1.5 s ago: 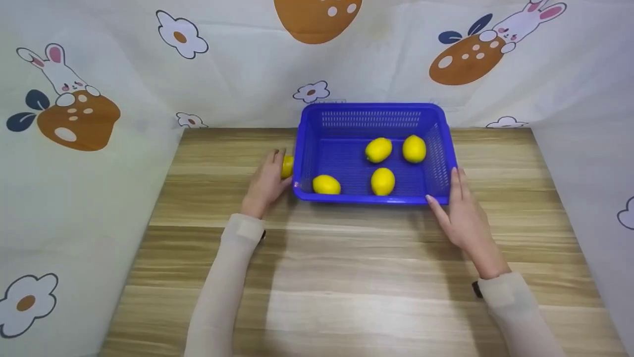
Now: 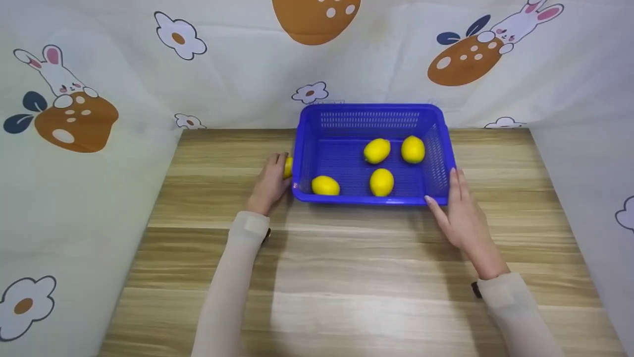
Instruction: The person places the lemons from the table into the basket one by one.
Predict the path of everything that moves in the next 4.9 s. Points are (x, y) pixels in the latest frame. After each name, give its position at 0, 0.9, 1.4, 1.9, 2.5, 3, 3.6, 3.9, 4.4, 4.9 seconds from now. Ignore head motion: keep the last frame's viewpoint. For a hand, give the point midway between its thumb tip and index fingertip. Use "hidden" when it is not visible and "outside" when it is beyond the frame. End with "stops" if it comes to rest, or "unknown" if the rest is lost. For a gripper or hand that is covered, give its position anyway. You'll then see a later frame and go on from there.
yellow lemon: (288, 168) (287, 168) (284, 168) (281, 164) (276, 161) (277, 156) (285, 153) (290, 152) (301, 150) (310, 147)
left hand: (287, 167) (285, 168) (281, 168) (278, 165) (273, 161) (275, 156) (283, 153) (289, 151) (299, 149) (309, 147)

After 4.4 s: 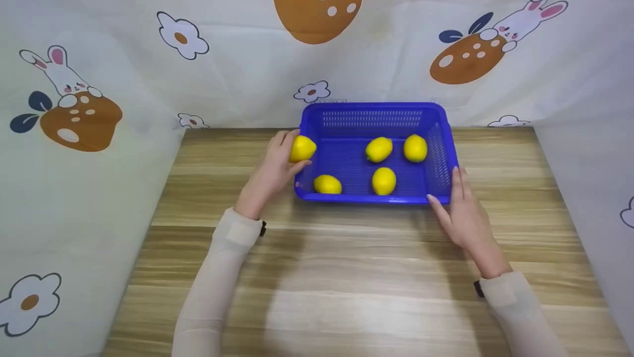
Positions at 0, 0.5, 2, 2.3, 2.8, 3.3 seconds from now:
yellow lemon: (302, 149) (311, 146) (332, 133) (332, 132) (364, 159) (364, 159)
left hand: (301, 148) (311, 146) (331, 135) (332, 132) (332, 127) unknown

